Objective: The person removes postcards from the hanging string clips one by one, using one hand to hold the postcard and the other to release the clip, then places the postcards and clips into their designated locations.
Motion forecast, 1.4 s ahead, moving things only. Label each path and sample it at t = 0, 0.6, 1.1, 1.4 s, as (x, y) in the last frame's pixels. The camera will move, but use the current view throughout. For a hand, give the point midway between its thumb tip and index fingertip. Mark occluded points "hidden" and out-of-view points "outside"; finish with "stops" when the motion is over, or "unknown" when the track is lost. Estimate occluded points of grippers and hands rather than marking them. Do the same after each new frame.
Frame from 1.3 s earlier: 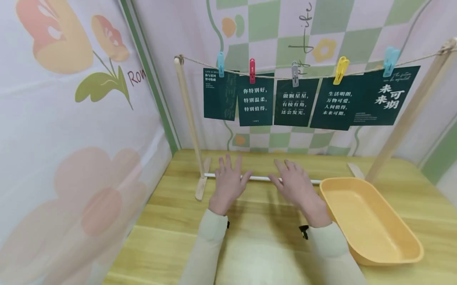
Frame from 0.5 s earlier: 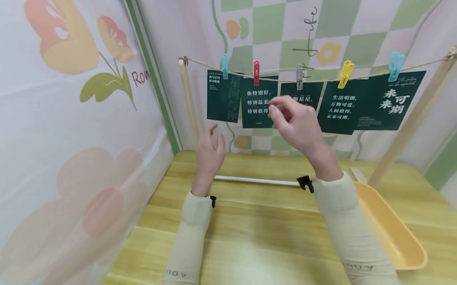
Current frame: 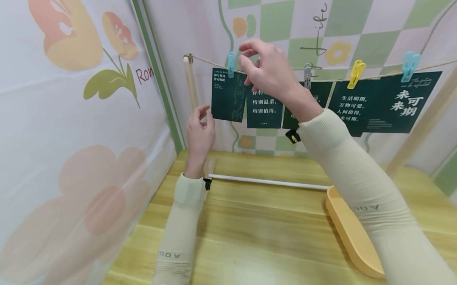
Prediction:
right hand: (248, 54) (237, 42) (235, 49) (233, 52)

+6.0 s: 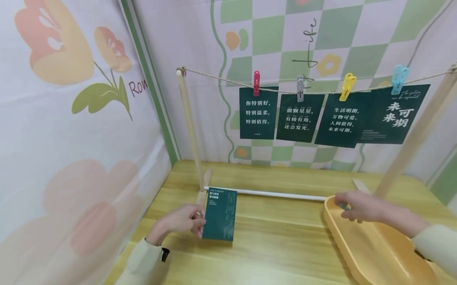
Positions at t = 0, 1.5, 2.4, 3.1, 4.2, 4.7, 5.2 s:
green postcard with small white text: (220, 215) (210, 238) (213, 241) stops
light blue clothespin: (344, 207) (342, 217) (347, 223) stops
left hand: (214, 222) (206, 243) (214, 220) (224, 186) (241, 139) (246, 132) (249, 129)
right hand: (348, 213) (349, 218) (346, 169) (327, 131) (276, 80) (269, 71) (267, 69)

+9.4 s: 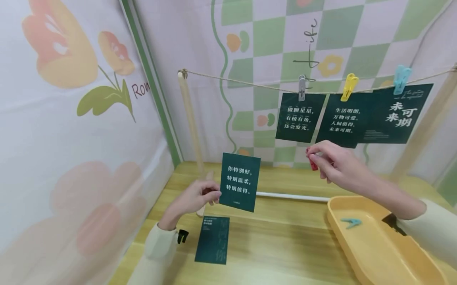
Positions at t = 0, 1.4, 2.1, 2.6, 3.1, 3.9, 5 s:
green postcard reading 你特别好: (239, 182) (209, 222) (212, 232) (209, 234) (210, 236) (211, 237) (212, 242)
red clothespin: (312, 160) (353, 205) (358, 224) hidden hidden (363, 234) (363, 234)
left hand: (230, 197) (201, 237) (206, 249) (205, 248) (206, 249) (210, 244) (228, 181)
right hand: (318, 160) (360, 211) (368, 226) (368, 233) (362, 230) (355, 195) (340, 108)

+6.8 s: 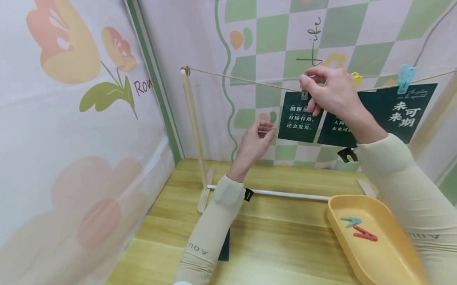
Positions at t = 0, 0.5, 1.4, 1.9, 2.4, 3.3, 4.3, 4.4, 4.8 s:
green postcard reading 做颗星星: (300, 117) (300, 117) (299, 118) (300, 119) (304, 120) (292, 128) (265, 145) (263, 149) (256, 161)
gray clothespin: (304, 89) (305, 89) (304, 90) (305, 88) (308, 79) (329, 95) (335, 157) (335, 162) (338, 183)
left hand: (283, 129) (289, 129) (289, 126) (292, 129) (296, 131) (286, 145) (261, 165) (259, 168) (252, 178)
right hand: (310, 77) (311, 75) (309, 77) (310, 77) (317, 66) (333, 99) (339, 162) (339, 167) (341, 187)

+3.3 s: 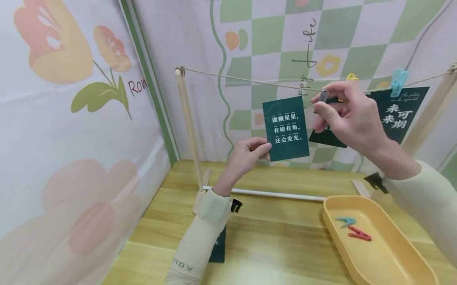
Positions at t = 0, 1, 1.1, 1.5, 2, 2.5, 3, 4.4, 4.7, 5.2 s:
green postcard reading 做颗星星: (286, 129) (259, 147) (258, 150) (251, 163) (240, 175) (231, 186) (216, 202) (211, 235) stops
gray clothespin: (323, 97) (330, 159) (329, 164) (332, 184) (343, 211) (352, 233) (355, 241) stops
left hand: (281, 146) (256, 167) (254, 169) (247, 180) (236, 192) (225, 201) (211, 215) (205, 244) (207, 243) (208, 243)
right hand: (328, 101) (333, 163) (334, 168) (335, 188) (345, 214) (355, 239) (360, 249) (369, 247) stops

